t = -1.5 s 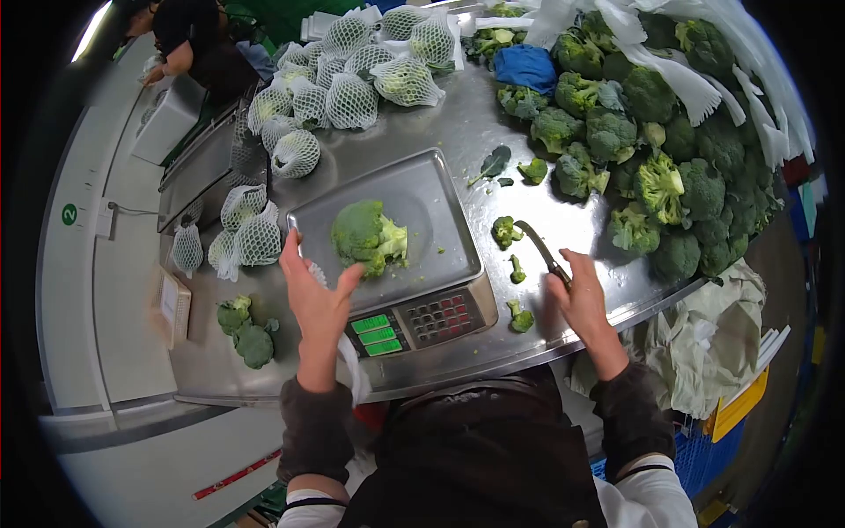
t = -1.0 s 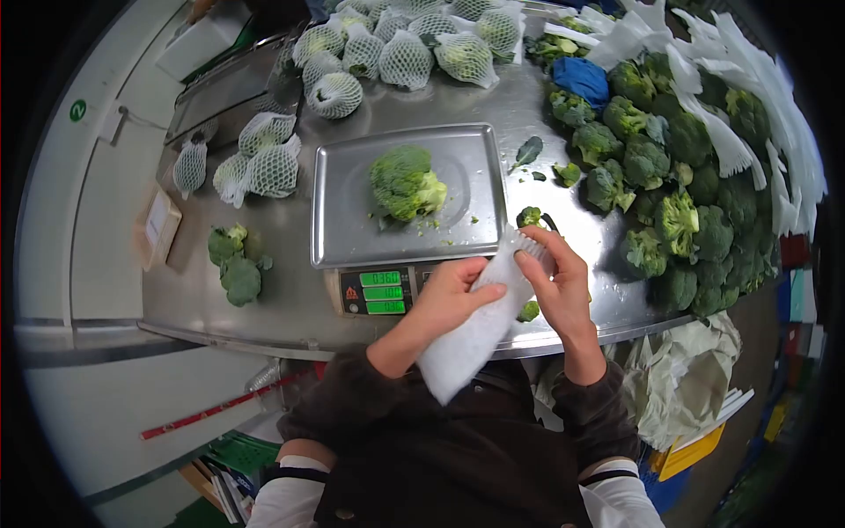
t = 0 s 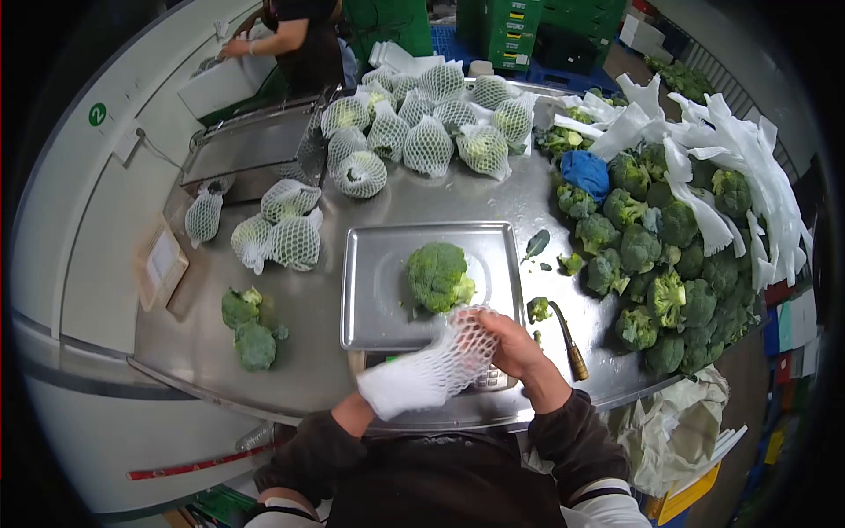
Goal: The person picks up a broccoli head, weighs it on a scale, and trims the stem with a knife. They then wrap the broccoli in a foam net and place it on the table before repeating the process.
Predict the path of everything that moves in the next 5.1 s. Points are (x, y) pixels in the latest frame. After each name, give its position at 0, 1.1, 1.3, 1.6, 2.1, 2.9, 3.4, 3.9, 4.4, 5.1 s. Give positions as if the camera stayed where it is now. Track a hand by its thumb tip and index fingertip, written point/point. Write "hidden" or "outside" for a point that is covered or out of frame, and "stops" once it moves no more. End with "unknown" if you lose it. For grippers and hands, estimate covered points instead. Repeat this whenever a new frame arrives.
trimmed broccoli head: (440, 276) (410, 378) (399, 355) (314, 298) (249, 237) (216, 245) stops
white foam net sleeve: (430, 364) (401, 387) (403, 361) (309, 303) (249, 238) (217, 244) stops
round broccoli head: (667, 298) (667, 298) (667, 298) (667, 298) (667, 298) (666, 291) (645, 299) (443, 280) (490, 266) (490, 266)
white foam net sleeve: hidden hidden hidden hidden (706, 219) (706, 219) (706, 219) (699, 210) (535, 302) (572, 394)
left hand: (418, 355)/(434, 353) (356, 341)/(385, 340) (343, 324)/(370, 318) (277, 295)/(302, 279) (220, 224)/(231, 222) (505, 339)/(508, 328) (555, 362)/(551, 328) (436, 295)/(405, 253) (525, 306)/(507, 277) (541, 341)/(534, 316)
right hand: (479, 316)/(459, 319) (451, 357)/(437, 352) (445, 343)/(412, 343) (347, 330)/(360, 276) (575, 305)/(585, 296) (668, 301)/(667, 289) (646, 325)/(644, 304) (706, 234)/(717, 235) (548, 370)/(557, 359) (544, 333)/(542, 320)

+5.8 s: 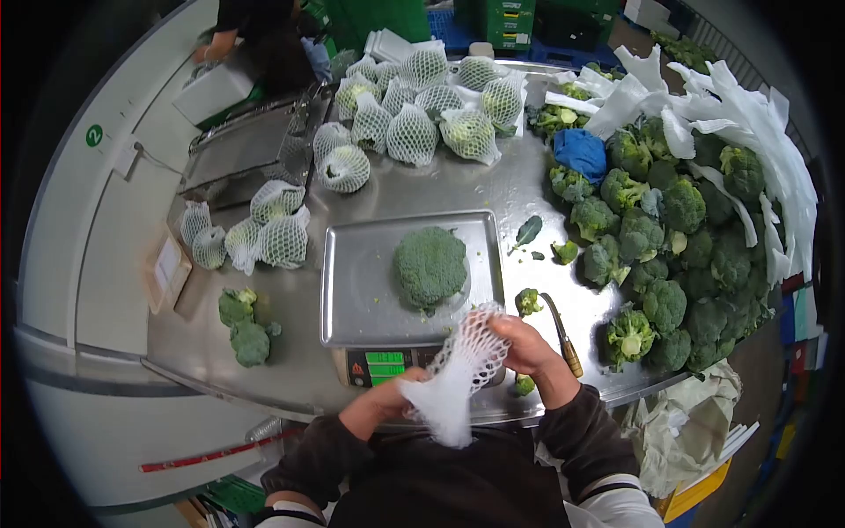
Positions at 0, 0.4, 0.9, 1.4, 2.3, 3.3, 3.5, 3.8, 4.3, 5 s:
round broccoli head: (430, 267) (430, 267) (380, 374) (234, 232) (226, 215) stops
white foam net sleeve: (457, 374) (419, 285) (386, 377) (232, 232) (226, 215) stops
broccoli head with small leaf: (664, 305) (664, 305) (664, 305) (664, 305) (531, 281) (426, 273) stops
white foam net sleeve: hidden hidden hidden hidden hidden (556, 328) (524, 349) (515, 383) (519, 402) (458, 372)
left hand: (436, 368)/(445, 370) (358, 266)/(386, 263) (353, 350)/(381, 337) (220, 254)/(229, 244) (405, 307)/(405, 283) (488, 295)/(513, 291) (508, 339)/(514, 327) (510, 368)/(509, 350) (499, 366)/(499, 337) (434, 368)/(444, 365)
right hand: (490, 321)/(464, 322) (457, 271)/(454, 255) (434, 333)/(410, 340) (443, 338)/(437, 334) (531, 316)/(568, 259) (515, 384)/(511, 374) (502, 417)/(495, 408) (555, 349)/(568, 324) (499, 355)/(497, 339) (478, 336)/(461, 328)

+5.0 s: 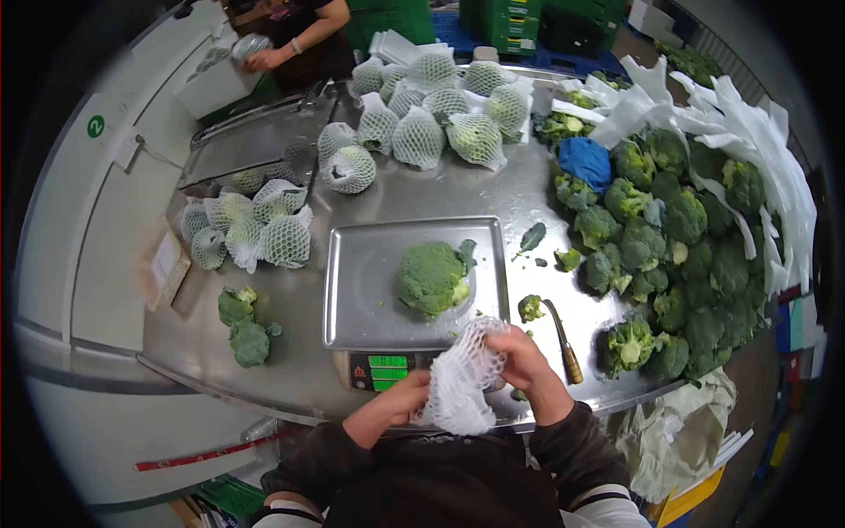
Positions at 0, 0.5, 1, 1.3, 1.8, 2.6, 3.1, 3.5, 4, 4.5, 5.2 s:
broccoli head with small leaf: (434, 277) (434, 277) (396, 399) (342, 357) (239, 221) (237, 190) stops
white foam net sleeve: (463, 378) (434, 316) (412, 395) (344, 361) (239, 221) (236, 189) stops
leafy long-stemmed broccoli head: (250, 343) (250, 343) (250, 343) (250, 343) (252, 342) (255, 340) (357, 301) (348, 290) (338, 311) (389, 301) (386, 319)
left hand: (438, 373)/(449, 370) (367, 281)/(387, 277) (369, 365)/(405, 360) (366, 377)/(367, 355) (218, 251)/(233, 240) (265, 356)/(239, 327) (319, 282)/(360, 290) (311, 281)/(358, 277) (300, 305)/(348, 297) (357, 288)/(373, 289) (326, 313)/(321, 300)
right hand: (485, 342)/(469, 333) (461, 297)/(452, 283) (475, 345)/(441, 355) (394, 409)/(373, 400) (455, 370)/(441, 359) (502, 375)/(503, 363) (529, 369)/(529, 357) (483, 413)/(483, 400) (466, 418)/(467, 402) (508, 384)/(510, 376) (561, 281)/(564, 264)

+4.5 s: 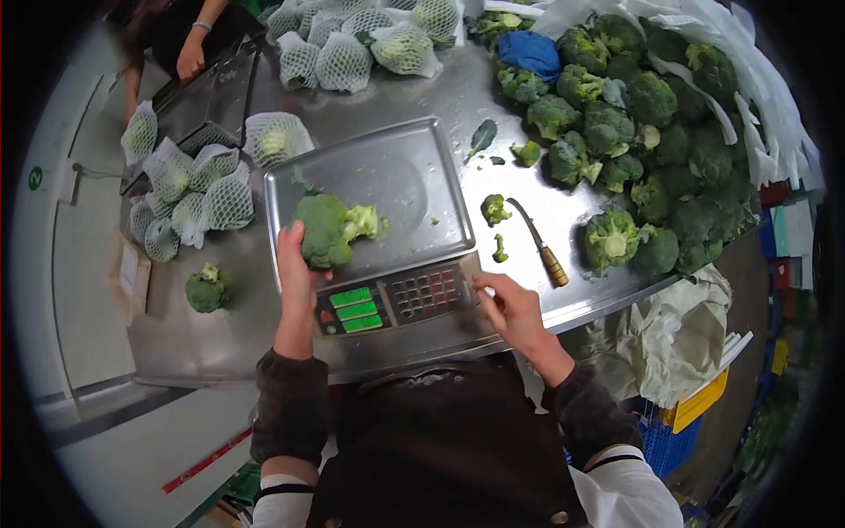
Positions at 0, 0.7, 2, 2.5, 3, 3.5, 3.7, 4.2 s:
leafy long-stemmed broccoli head: (331, 230) (334, 251) (334, 251) (334, 251) (329, 234) (339, 238) (333, 247) (381, 267)
small broccoli floret: (526, 153) (520, 165) (456, 323) (470, 269) (431, 243) (448, 235) (442, 243) (448, 235)
left hand: (291, 223)/(312, 221) (264, 260)/(259, 248) (435, 311)/(461, 319) (368, 301)/(333, 266) (288, 217)/(303, 208) (303, 210)/(347, 207) (277, 229)/(319, 207) (352, 241)/(363, 215)
right hand: (483, 296)/(482, 286) (522, 175)/(522, 157) (557, 288)/(572, 265) (465, 287)/(466, 247) (438, 260)/(428, 216) (455, 255)/(445, 205) (452, 263)/(440, 209) (471, 235)/(447, 204)

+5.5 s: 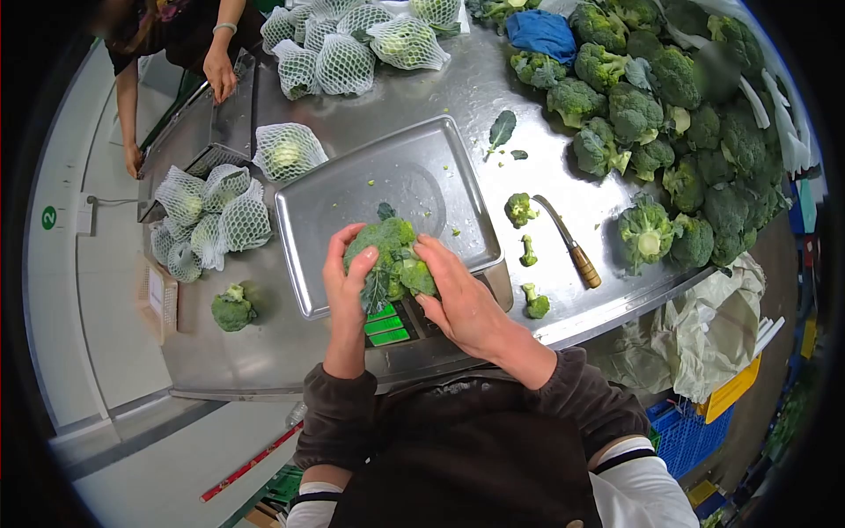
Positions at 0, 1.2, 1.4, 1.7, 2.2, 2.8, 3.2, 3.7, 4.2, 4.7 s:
small broccoli floret: (416, 275) (416, 256) (415, 258) (409, 255) (407, 267) (411, 275) (410, 277) (408, 280) (410, 267) (411, 256)
left hand: (369, 251)/(364, 230) (370, 248)/(366, 228) (370, 248)/(365, 229) (370, 245)/(363, 230) (371, 248)/(365, 229) (373, 268)/(363, 244) (376, 255)/(363, 246) (377, 279)/(365, 249) (375, 280)/(363, 249) (371, 247)/(367, 232)
right hand: (424, 299)/(421, 248) (418, 277)/(422, 228) (416, 278)/(425, 224) (396, 268)/(401, 216) (399, 283)/(413, 236) (406, 286)/(423, 236) (398, 267)/(382, 224) (415, 266)/(403, 232) (401, 251)/(392, 221) (402, 231)/(391, 195)

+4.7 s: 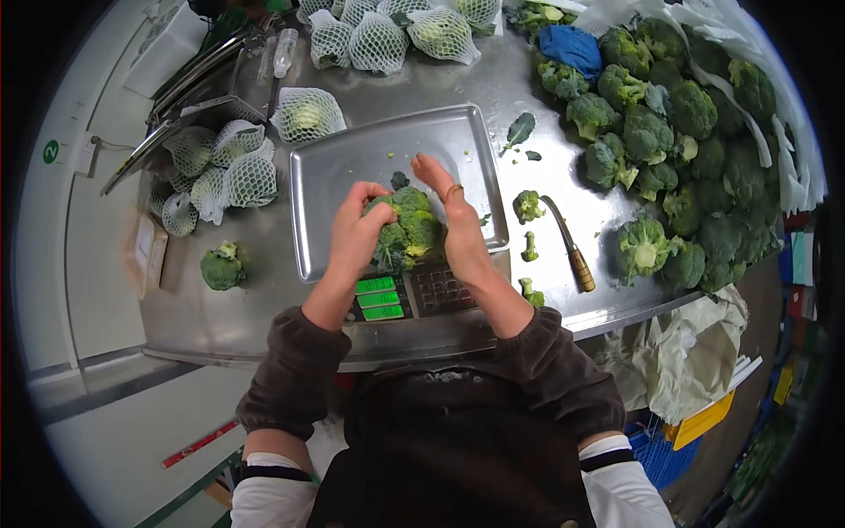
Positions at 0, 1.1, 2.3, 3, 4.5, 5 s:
leafy long-stemmed broccoli head: (400, 226) (370, 232) (392, 184) (392, 184) (392, 184) (375, 309)
small broccoli floret: (421, 231) hidden (412, 160) (412, 160) hidden hidden
white foam net sleeve: hidden hidden (635, 65) (484, 326) (382, 239) (376, 316)
left hand: (387, 213)/(384, 199) (362, 198)/(367, 179) (500, 289)/(487, 234) (479, 275)/(514, 275) (308, 214)/(331, 199) (328, 275)/(363, 273)
right hand: (429, 196)/(419, 164) (371, 195)/(375, 165) (662, 232)/(676, 221) (531, 222)/(528, 199) (432, 200)/(420, 180) (439, 260)/(414, 280)

